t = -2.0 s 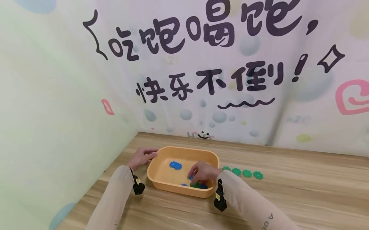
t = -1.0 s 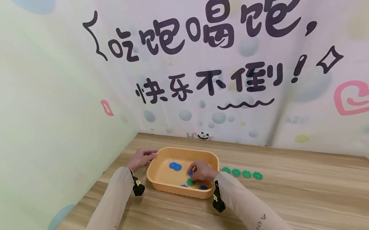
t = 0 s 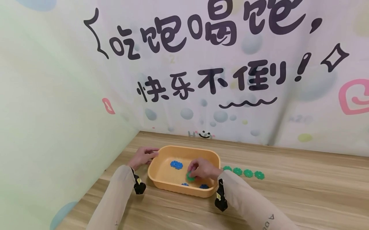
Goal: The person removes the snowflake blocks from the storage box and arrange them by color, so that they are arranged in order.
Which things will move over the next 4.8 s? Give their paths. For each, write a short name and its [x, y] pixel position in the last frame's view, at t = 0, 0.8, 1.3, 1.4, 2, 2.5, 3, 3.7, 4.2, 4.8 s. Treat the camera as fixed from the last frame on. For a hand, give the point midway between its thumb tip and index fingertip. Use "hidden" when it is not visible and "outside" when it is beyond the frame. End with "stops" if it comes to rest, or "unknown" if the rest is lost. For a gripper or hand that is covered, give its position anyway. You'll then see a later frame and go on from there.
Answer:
green snowflake block: [190, 177] [228, 165] [269, 169] [273, 172] [270, 177] stops
right hand: [189, 174] [227, 162] [267, 167] [272, 170] [270, 175] [270, 176] [270, 176] [260, 160] [219, 155] [191, 162]

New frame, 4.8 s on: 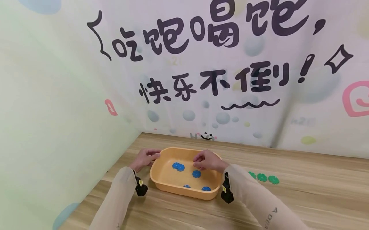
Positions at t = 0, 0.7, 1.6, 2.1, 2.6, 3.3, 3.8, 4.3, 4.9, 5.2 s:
blue snowflake block: [197, 174] [195, 174] [194, 174] [196, 166] [224, 164] [231, 181] stops
right hand: [193, 164] [191, 172] [194, 173] [195, 164] [223, 161] [231, 178] [229, 178] [231, 176] [217, 163] [201, 164]

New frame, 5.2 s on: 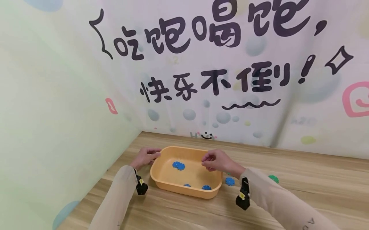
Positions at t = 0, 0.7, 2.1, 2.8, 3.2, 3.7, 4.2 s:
blue snowflake block: [181, 166] [181, 166] [180, 168] [182, 170] [179, 163] [186, 142] [225, 157]
right hand: [202, 163] [187, 150] [178, 165] [179, 170] [177, 161] [184, 140] [223, 154]

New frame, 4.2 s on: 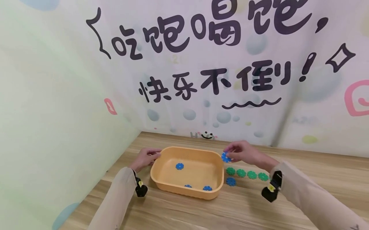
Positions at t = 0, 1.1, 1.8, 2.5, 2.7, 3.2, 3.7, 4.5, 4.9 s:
blue snowflake block: [226, 157] [243, 182] stops
right hand: [224, 154] [241, 179] [241, 175] [201, 142] [190, 135] [177, 148] [174, 162] [177, 170] [178, 171]

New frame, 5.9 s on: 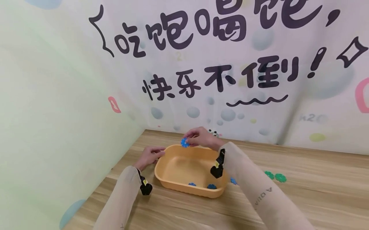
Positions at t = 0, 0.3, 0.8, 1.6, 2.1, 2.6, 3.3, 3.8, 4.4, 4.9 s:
blue snowflake block: [185, 142] [207, 151] [251, 176] [260, 184] stops
blue snowflake block: [212, 187] [212, 187] [212, 187] [212, 187] [212, 187] [212, 187] [212, 187] [212, 187] [205, 186] [200, 186]
right hand: [185, 140] [205, 148] [249, 172] [258, 181] [259, 177] [228, 162] [198, 169] [198, 178] [202, 186] [200, 184]

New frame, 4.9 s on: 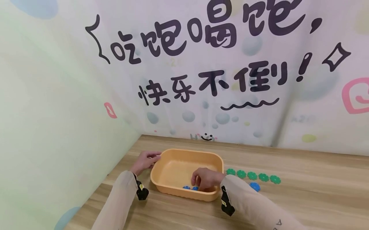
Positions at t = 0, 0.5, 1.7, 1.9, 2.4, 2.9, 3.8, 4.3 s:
blue snowflake block: [195, 188] [190, 184] [189, 176] [191, 173] [210, 168] [244, 174] [269, 188] [270, 188]
right hand: [196, 187] [190, 181] [189, 173] [190, 171] [209, 165] [244, 170] [269, 186] [270, 185]

